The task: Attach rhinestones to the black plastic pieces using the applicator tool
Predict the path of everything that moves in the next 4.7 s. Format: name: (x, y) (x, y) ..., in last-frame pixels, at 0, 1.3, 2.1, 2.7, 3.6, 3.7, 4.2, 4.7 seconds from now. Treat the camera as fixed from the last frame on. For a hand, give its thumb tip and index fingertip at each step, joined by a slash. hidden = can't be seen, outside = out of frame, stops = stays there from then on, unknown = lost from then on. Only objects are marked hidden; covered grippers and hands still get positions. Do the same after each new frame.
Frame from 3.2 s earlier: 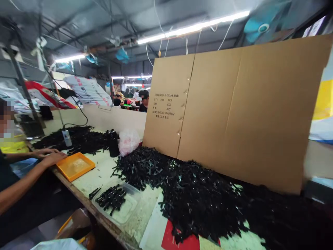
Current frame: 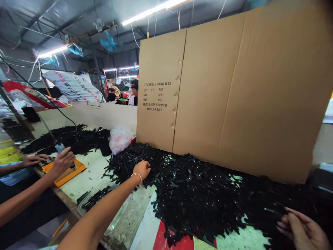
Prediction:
black plastic link assembly: (275, 210) outside outside outside outside outside outside outside
left hand: (149, 169)/(150, 168) outside outside outside outside outside outside outside
right hand: (288, 211)/(282, 207) outside outside outside outside outside (178, 245)/(170, 234) outside

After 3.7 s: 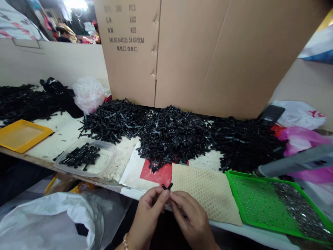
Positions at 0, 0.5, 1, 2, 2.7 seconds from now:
black plastic link assembly: (168, 189) (143, 185) (150, 184) (174, 199) (172, 198)
left hand: (170, 192)/(170, 196) (141, 178)/(144, 182) (146, 184)/(149, 183) (179, 208)/(179, 216) (176, 207)/(176, 206)
right hand: (174, 204)/(167, 197) (161, 170)/(154, 166) (159, 182)/(158, 180) (177, 195)/(174, 191) (175, 194)/(172, 191)

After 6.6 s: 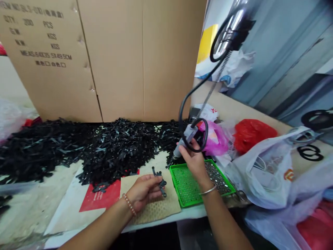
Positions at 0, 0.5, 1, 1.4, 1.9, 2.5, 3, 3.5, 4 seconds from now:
black plastic link assembly: (161, 183) (166, 184) (166, 185) stops
grey corded applicator tool: (186, 140) (195, 154) (195, 158) (193, 159) (192, 161) (188, 149) (185, 148) (186, 149) (182, 151)
left hand: (164, 179)/(159, 181) (171, 180)/(166, 182) (171, 180)/(165, 184) (171, 181)/(166, 184) (172, 181)/(166, 184) (170, 183)/(167, 184) (169, 183)/(167, 185) (170, 183)/(167, 184) (172, 183)/(167, 185)
right hand: (180, 147)/(185, 137) (181, 159)/(180, 157) (181, 163)/(180, 162) (179, 164)/(178, 163) (178, 166)/(178, 165) (177, 152)/(176, 146) (176, 151)/(174, 150) (176, 153)/(174, 152) (169, 156)/(169, 155)

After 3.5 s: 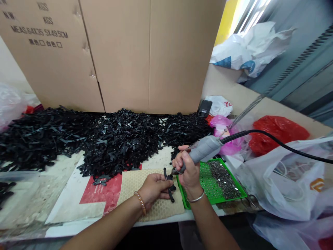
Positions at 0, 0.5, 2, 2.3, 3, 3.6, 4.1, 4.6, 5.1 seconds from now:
grey corded applicator tool: (200, 151) (194, 153) (202, 163) (201, 163) (217, 164) (207, 161) (207, 161) stops
right hand: (183, 152)/(181, 150) (176, 154)/(175, 153) (186, 165)/(185, 162) (186, 164)/(185, 162) (198, 161)/(194, 159) (188, 162)/(185, 160) (188, 163)/(185, 161) (188, 163)/(186, 161) (186, 166)/(184, 162)

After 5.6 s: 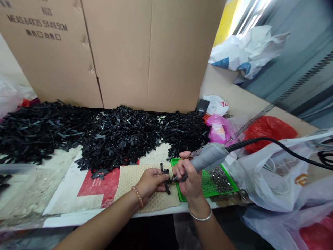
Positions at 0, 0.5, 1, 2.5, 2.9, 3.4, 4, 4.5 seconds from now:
grey corded applicator tool: (204, 158) (201, 159) (190, 156) (198, 159) (198, 160) (199, 152) stops
left hand: (174, 175)/(166, 178) (174, 174)/(168, 178) (173, 174)/(167, 180) (170, 181)/(169, 177) stops
right hand: (184, 159)/(182, 156) (181, 161)/(180, 158) (172, 164)/(170, 163) (183, 161)/(183, 158) (183, 161)/(183, 159) (183, 151)/(181, 150) (180, 152)/(179, 150) (179, 153)/(179, 151)

